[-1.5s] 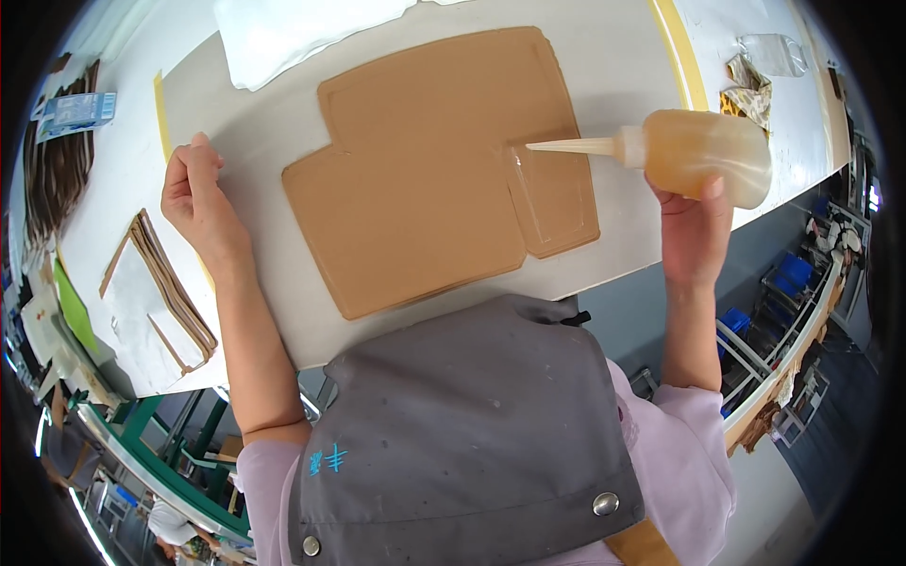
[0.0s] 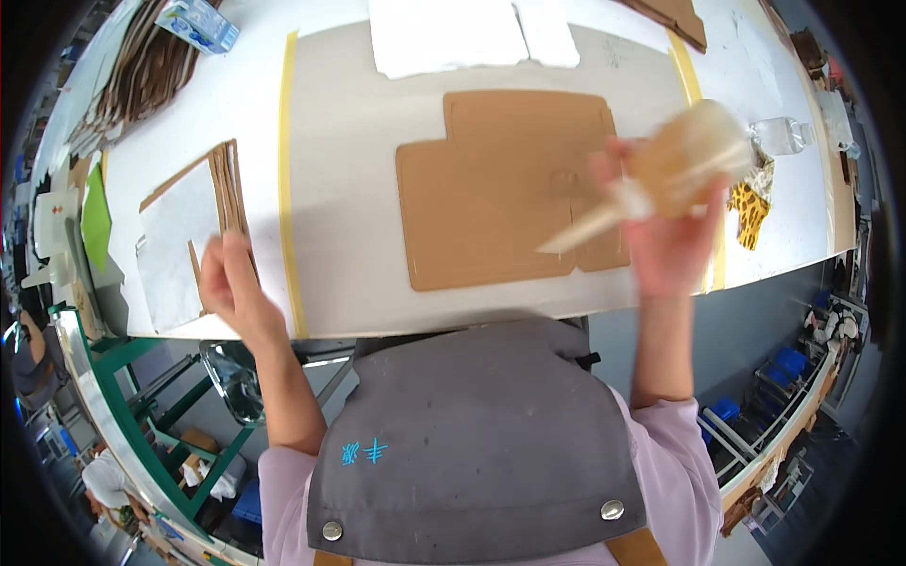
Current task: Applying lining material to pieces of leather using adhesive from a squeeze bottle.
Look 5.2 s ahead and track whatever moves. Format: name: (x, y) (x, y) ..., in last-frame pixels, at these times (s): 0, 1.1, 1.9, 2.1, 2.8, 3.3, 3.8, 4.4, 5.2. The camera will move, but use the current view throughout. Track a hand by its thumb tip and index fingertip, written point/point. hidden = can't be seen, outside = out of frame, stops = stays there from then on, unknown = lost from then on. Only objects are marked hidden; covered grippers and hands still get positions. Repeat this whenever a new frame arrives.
squeeze bottle of amber glue: (679, 160) (730, 187) stops
stack of white lining sheets: (467, 31) (462, 9) (488, 9) (484, 13) outside outside outside (439, 18) (439, 18)
white lining sheet: hidden hidden hidden hidden hidden hidden (448, 11) outside outside
left hand: (229, 234)/(246, 261) (409, 38)/(383, 14) (410, 55)/(426, 33) (405, 29)/(413, 25) outside (472, 12)/outside (375, 71)/(391, 20) outside outside
right hand: (714, 187)/(661, 142) (457, 21)/(463, 27) (581, 80)/(570, 56) (566, 62)/(563, 56) outside outside (555, 41)/(553, 37) (547, 21)/(561, 16) outside

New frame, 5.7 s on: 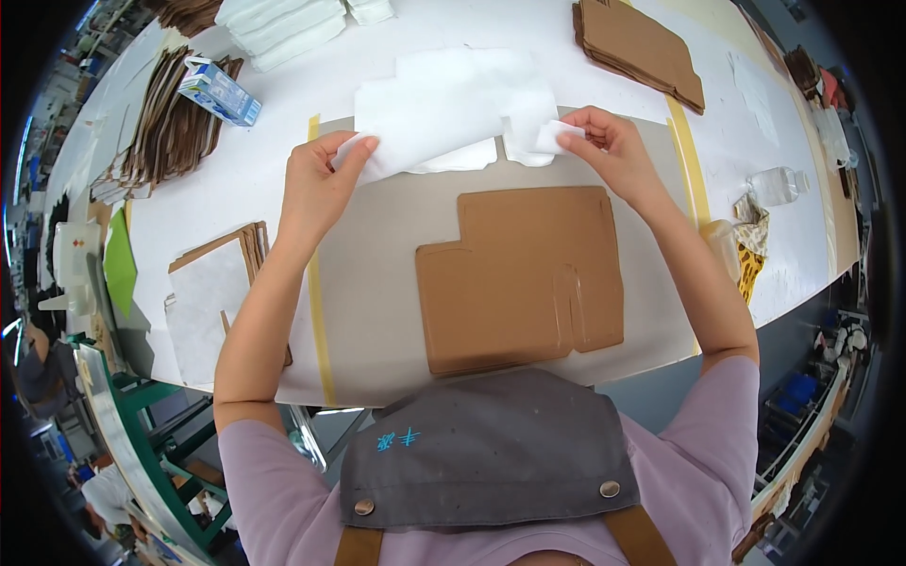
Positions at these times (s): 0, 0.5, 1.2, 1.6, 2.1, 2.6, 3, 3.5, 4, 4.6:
white lining sheet: (453, 113) (446, 116) (450, 124) (465, 146) (526, 285) (527, 250) (523, 258) (527, 255) (523, 257) (517, 257)
left hand: (375, 147)/(375, 149) (400, 161)/(359, 134) (377, 141)/(346, 130) (375, 188)/(390, 172) (430, 323)/(440, 301) (440, 277)/(449, 257) (439, 287)/(445, 266) (436, 289)/(439, 266) (436, 293)/(439, 268) (429, 295)/(432, 270)
right hand: (559, 144)/(557, 133) (538, 123)/(543, 112) (542, 145)/(530, 109) (566, 185)/(554, 143) (614, 331)/(617, 263) (619, 282)/(621, 222) (616, 288)/(611, 227) (611, 291)/(601, 235) stops

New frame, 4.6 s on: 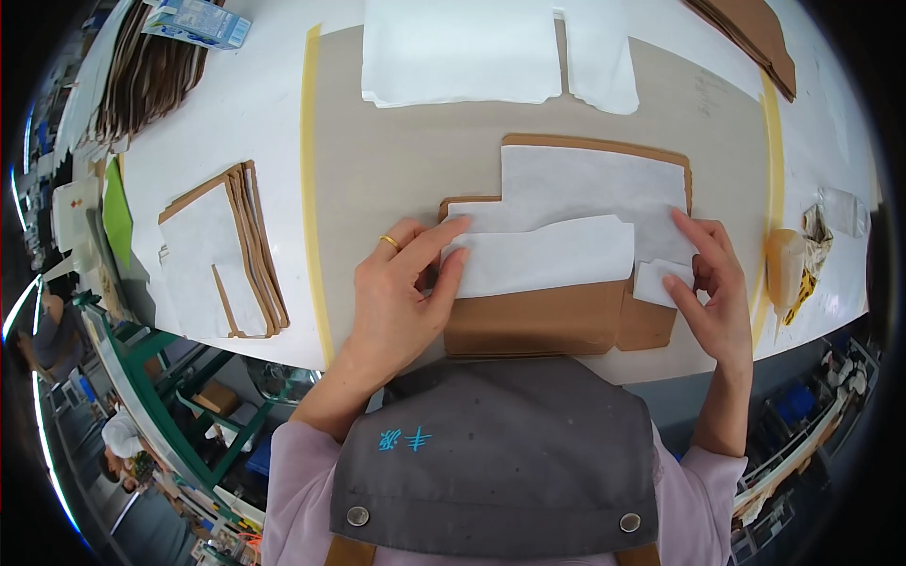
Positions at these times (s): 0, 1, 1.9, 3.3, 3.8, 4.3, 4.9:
white lining sheet: (572, 222) (554, 188) (608, 228) (610, 220) (592, 214) (569, 217) (562, 244)
left hand: (456, 255)/(462, 225) (635, 252)/(663, 197) (625, 227)/(670, 206) (610, 263)/(650, 203) (561, 209)/(549, 179) (557, 324)/(563, 323) (594, 281)/(652, 230)
right hand: (674, 283)/(676, 214) (662, 282)/(670, 224) (671, 317)/(677, 307) (650, 336)/(656, 331) (658, 330)/(666, 326) (649, 337)/(658, 342) (642, 334)/(650, 338)

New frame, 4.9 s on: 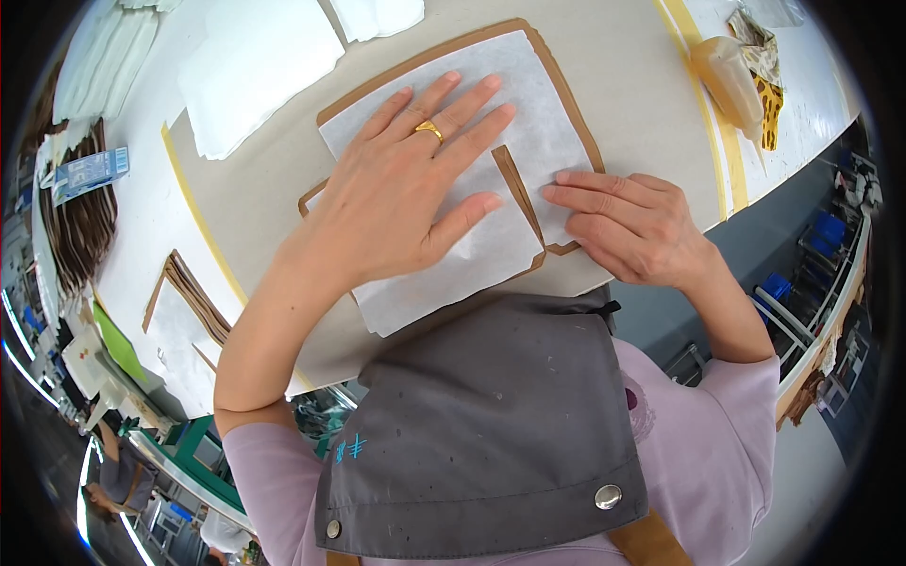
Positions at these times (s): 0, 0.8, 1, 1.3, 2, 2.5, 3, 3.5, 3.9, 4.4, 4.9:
white lining sheet: (453, 177) (453, 177) (453, 177) (453, 177) (454, 158) (449, 155) (461, 175) (452, 175) stops
left hand: (478, 197)/(510, 111) (515, 189)/(555, 121) (519, 192)/(557, 122) (519, 194)/(561, 121) (524, 269)/(538, 216) (521, 271)/(532, 218) (505, 189)/(540, 144) (503, 172)/(558, 136) (509, 185)/(561, 129) (464, 238)/(413, 132) (430, 242)/(387, 128)
right hand: (581, 227)/(591, 227) (581, 236)/(576, 234) (586, 233)/(578, 230) (591, 227)/(585, 228) (594, 163)/(587, 157) (570, 97)/(567, 93) (610, 217)/(602, 213) (599, 235)/(588, 228) (592, 251)/(586, 241) (480, 203)/(421, 120) (443, 196)/(379, 106)

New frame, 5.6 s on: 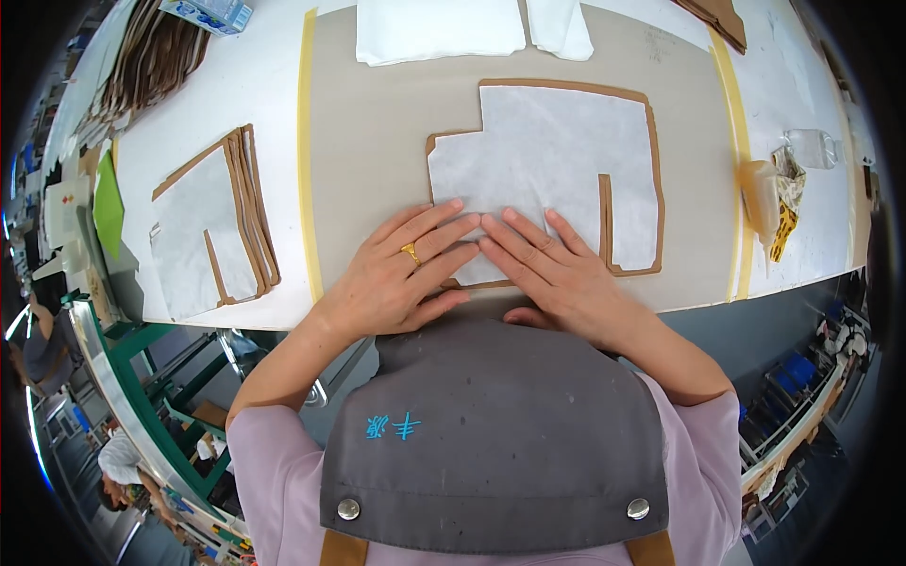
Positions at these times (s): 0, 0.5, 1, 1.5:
white lining sheet: (549, 184) (549, 184) (549, 184) (581, 159)
brown leather piece: (549, 184) (549, 184) (549, 184) (536, 201)
left hand: (461, 291)/(468, 256) (444, 292)/(440, 268) (442, 301)/(444, 280) (449, 305)/(438, 283)
right hand: (511, 318)/(487, 246) (495, 281)/(494, 263) (476, 276)/(482, 270) (659, 187)/(628, 168)

